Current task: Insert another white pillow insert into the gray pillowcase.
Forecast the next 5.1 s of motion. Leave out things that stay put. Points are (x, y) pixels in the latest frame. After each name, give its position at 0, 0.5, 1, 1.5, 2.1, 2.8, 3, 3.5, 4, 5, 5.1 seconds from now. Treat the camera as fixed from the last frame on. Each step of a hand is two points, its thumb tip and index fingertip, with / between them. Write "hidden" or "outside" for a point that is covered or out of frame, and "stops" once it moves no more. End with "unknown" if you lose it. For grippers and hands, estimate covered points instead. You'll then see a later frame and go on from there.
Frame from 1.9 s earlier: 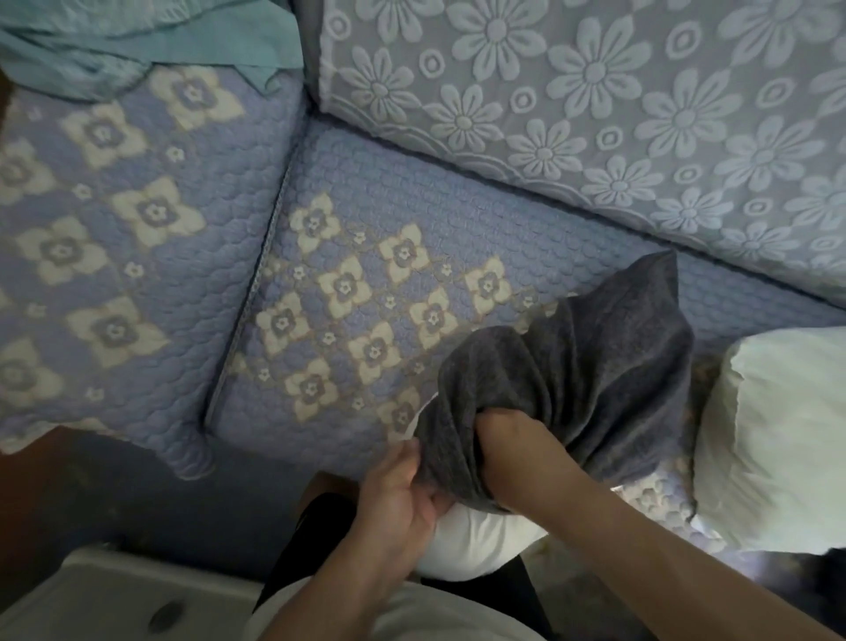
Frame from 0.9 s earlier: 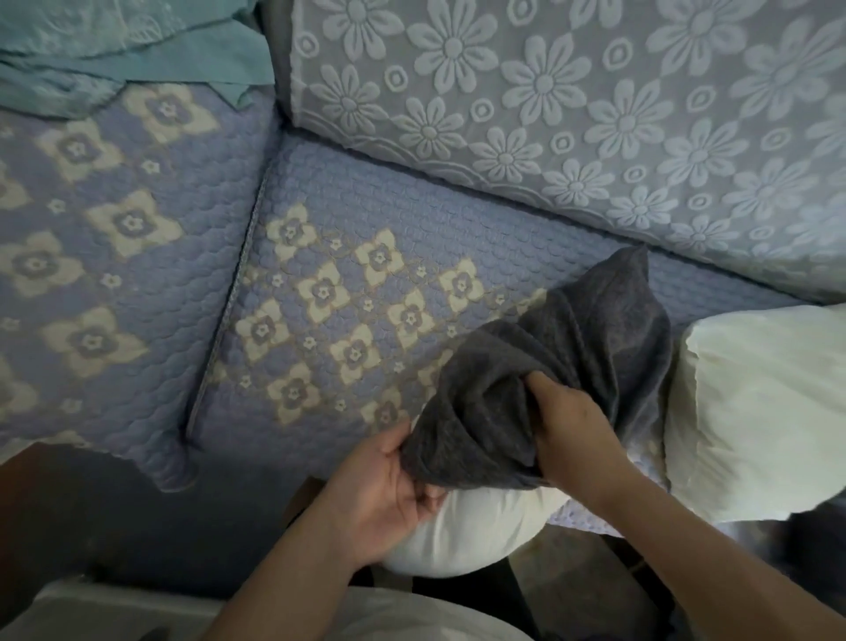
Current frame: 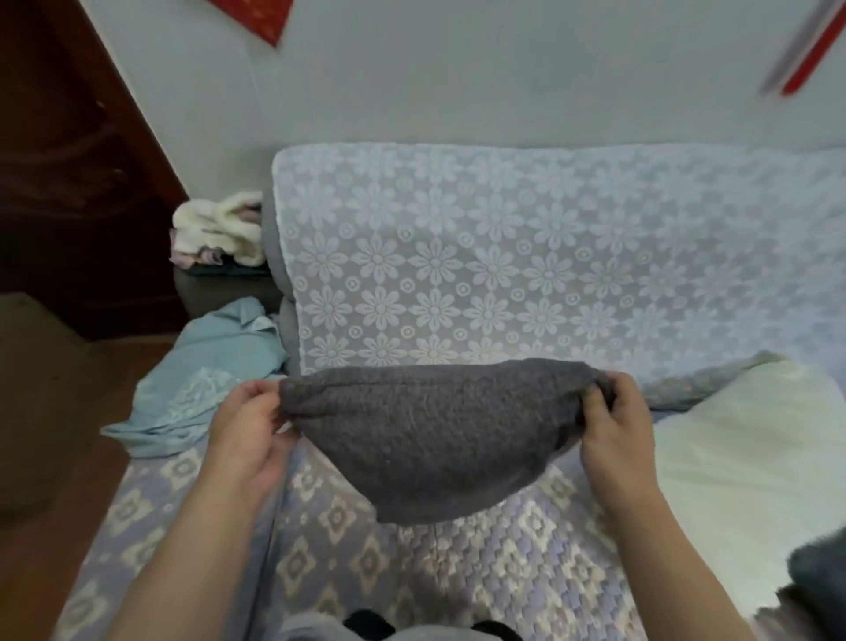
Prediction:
gray pillowcase: (443, 434) (496, 536) (448, 511) (461, 538) (465, 519) (462, 487) (454, 490) (438, 496) (451, 508) (515, 494) (515, 491)
white pillow insert with red piping: (400, 517) (397, 485) (400, 508) (389, 497) (388, 493) (402, 483) (398, 486) (407, 494) (461, 520) (520, 508) (518, 502)
left hand: (289, 396)/(283, 386) (495, 448)/(509, 434) (502, 515)/(510, 470) (452, 517)/(488, 469) (471, 513)/(511, 470) (478, 513)/(509, 471) (470, 516)/(501, 473) (504, 518)/(510, 452) (376, 558)/(378, 535) (369, 500)/(379, 498) (359, 480)/(373, 475)
right hand: (591, 381)/(581, 379) (492, 469)/(497, 427) (525, 490)/(518, 465) (530, 511)/(532, 435) (528, 502)/(525, 481) (560, 469)/(550, 455) (545, 433)/(540, 432) (509, 451)/(513, 451) (560, 467)/(561, 465) (651, 435)/(643, 437) (673, 429)/(662, 432)

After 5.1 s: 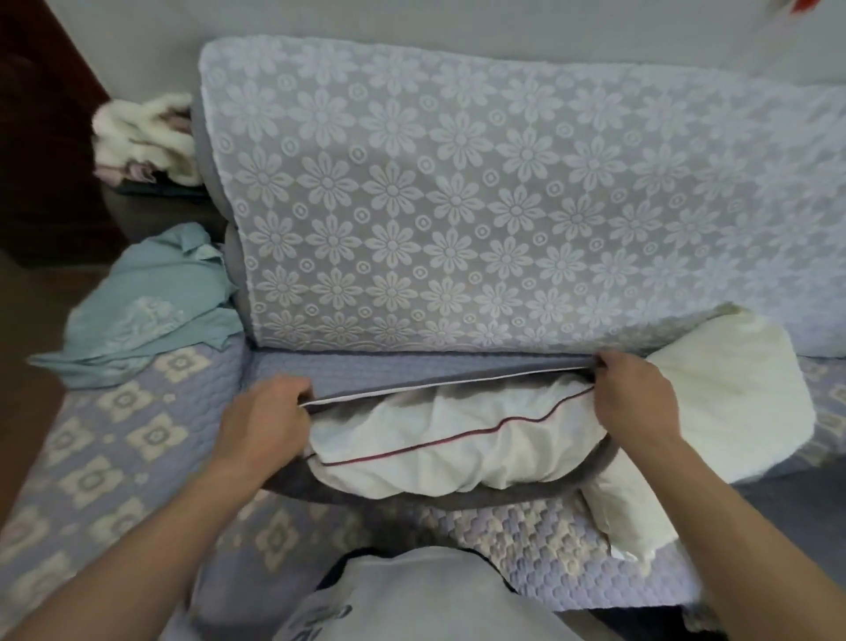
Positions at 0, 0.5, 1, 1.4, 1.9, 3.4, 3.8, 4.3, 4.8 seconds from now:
gray pillowcase: (447, 430) (412, 497) (432, 509) (441, 517) (437, 553) (453, 551) (434, 497) (448, 545) (426, 544)
white pillow insert with red piping: (449, 440) (416, 511) (449, 457) (447, 469) (453, 501) (442, 507) (438, 457) (440, 515) (418, 562)
left hand: (287, 415)/(301, 410) (248, 453)/(263, 456) (353, 490)/(359, 478) (354, 530)/(335, 513) (337, 607)/(341, 596) (251, 542)/(246, 551) (259, 489)/(256, 506) (284, 556)/(297, 550) (290, 576)/(295, 568)
right hand: (615, 373)/(604, 377) (545, 423)/(543, 431) (559, 479)/(548, 460) (555, 495)/(545, 481) (553, 576)/(516, 547) (606, 476)/(602, 470) (603, 441)/(606, 456) (586, 465)/(592, 474) (534, 515)/(535, 500)

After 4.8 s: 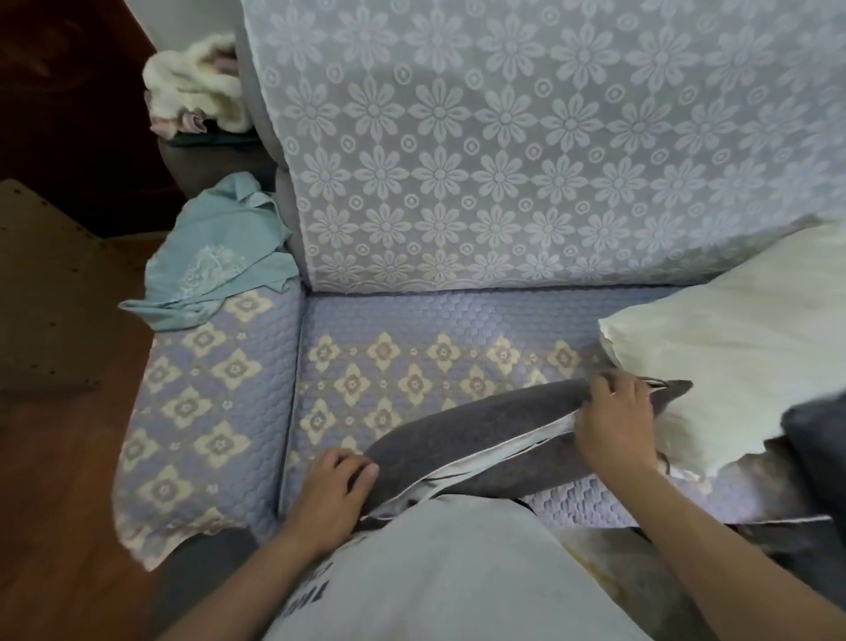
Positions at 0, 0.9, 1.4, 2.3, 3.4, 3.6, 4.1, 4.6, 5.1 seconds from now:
gray pillowcase: (496, 443) (468, 410) (470, 410) (469, 414) (474, 410) (468, 415) (443, 424) (452, 425) (471, 427)
white pillow insert with red piping: (489, 457) (481, 389) (489, 396) (478, 408) (506, 395) (525, 391) (530, 404) (549, 424) (564, 413)
left hand: (376, 464)/(375, 466) (335, 457)/(349, 448) (334, 475)/(345, 469) (348, 476)/(337, 465) (355, 467)/(343, 466) (352, 467)/(340, 470) (377, 449)/(370, 425) (455, 447)/(443, 437) (467, 436)/(457, 437)
right hand: (600, 416)/(600, 404) (380, 477)/(380, 445) (351, 477)/(372, 465) (353, 458)/(363, 448) (440, 463)/(432, 441) (468, 425)/(469, 430) (458, 413)/(461, 422) (464, 440)/(465, 442) (501, 430)/(501, 425)

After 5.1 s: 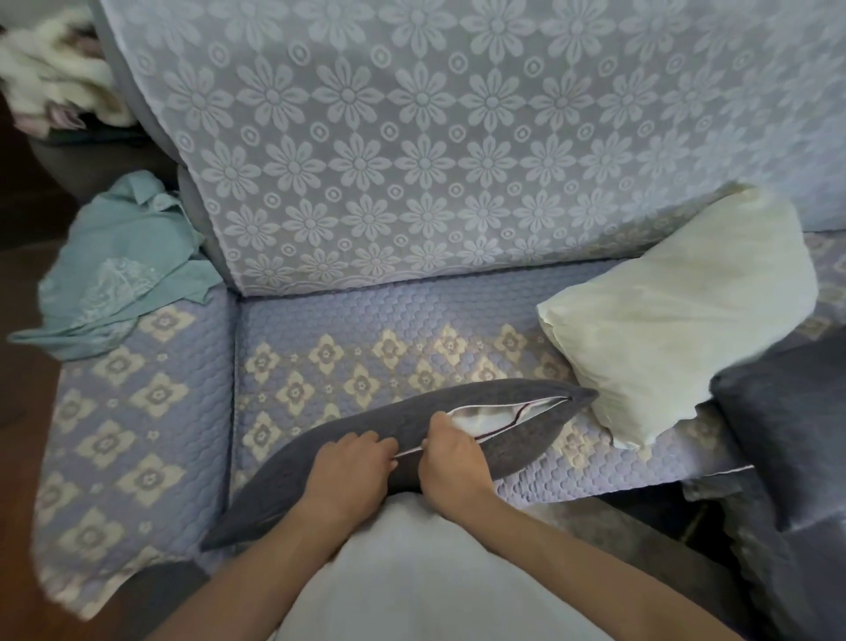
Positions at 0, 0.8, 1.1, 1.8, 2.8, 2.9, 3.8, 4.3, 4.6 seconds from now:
gray pillowcase: (403, 443) (431, 431) (437, 425) (426, 435) outside outside outside outside outside
left hand: (399, 452)/(391, 454) (384, 449)/(373, 462) (389, 448)/(379, 458) (367, 491)/(356, 430) outside outside outside (843, 377)/(805, 364) (816, 400)/(781, 390)
right hand: (433, 442)/(432, 438) (567, 405)/(554, 398) (572, 398)/(561, 392) (507, 428)/(491, 410) outside/(817, 505) outside/(796, 486) outside outside outside

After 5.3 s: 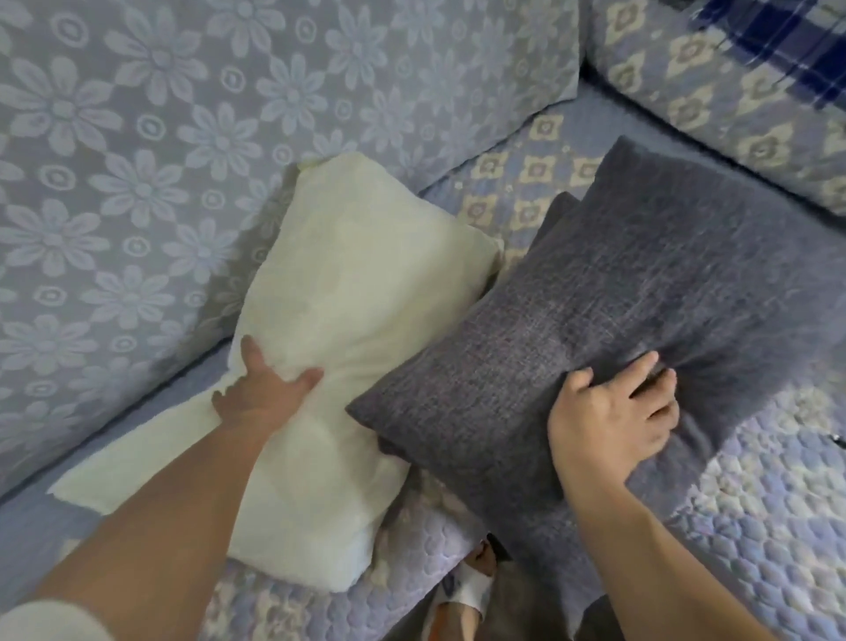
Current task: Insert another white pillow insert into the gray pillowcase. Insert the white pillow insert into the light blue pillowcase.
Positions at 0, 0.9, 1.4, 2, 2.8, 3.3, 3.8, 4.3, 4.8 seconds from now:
gray pillowcase: (615, 337) (357, 582) (357, 582) (640, 488) (374, 270) (62, 476) stops
cream white pillow insert: (317, 377) outside outside stops
left hand: (317, 365)/(244, 342) outside outside (115, 632)/(150, 581) (15, 589)/(42, 549) outside outside outside unknown
right hand: (591, 372)/(657, 360) (209, 477)/(235, 408) outside/(46, 609) (500, 518)/(670, 560) (332, 392)/(356, 366) outside outside outside unknown

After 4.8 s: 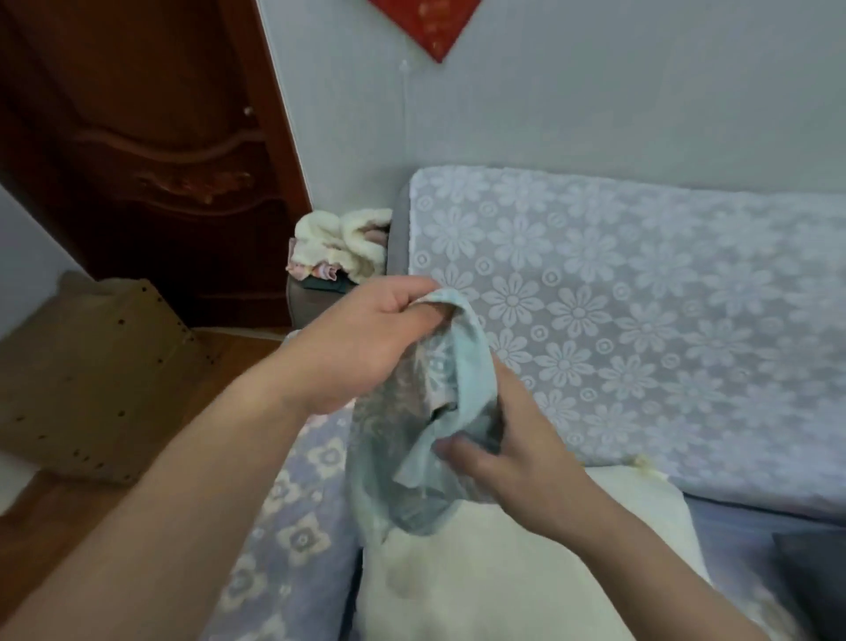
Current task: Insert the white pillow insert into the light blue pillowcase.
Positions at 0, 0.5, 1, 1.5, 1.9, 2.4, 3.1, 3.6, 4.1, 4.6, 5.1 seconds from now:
light blue pillowcase: (423, 423) (734, 566) outside outside outside (799, 573) outside outside outside (820, 516) outside
left hand: (444, 299)/(448, 326) outside (578, 582)/(622, 603) (692, 285)/(639, 369) outside outside outside outside (670, 578)/(686, 590) (570, 511)/(617, 507) outside
right hand: (443, 431)/(452, 352) outside unknown

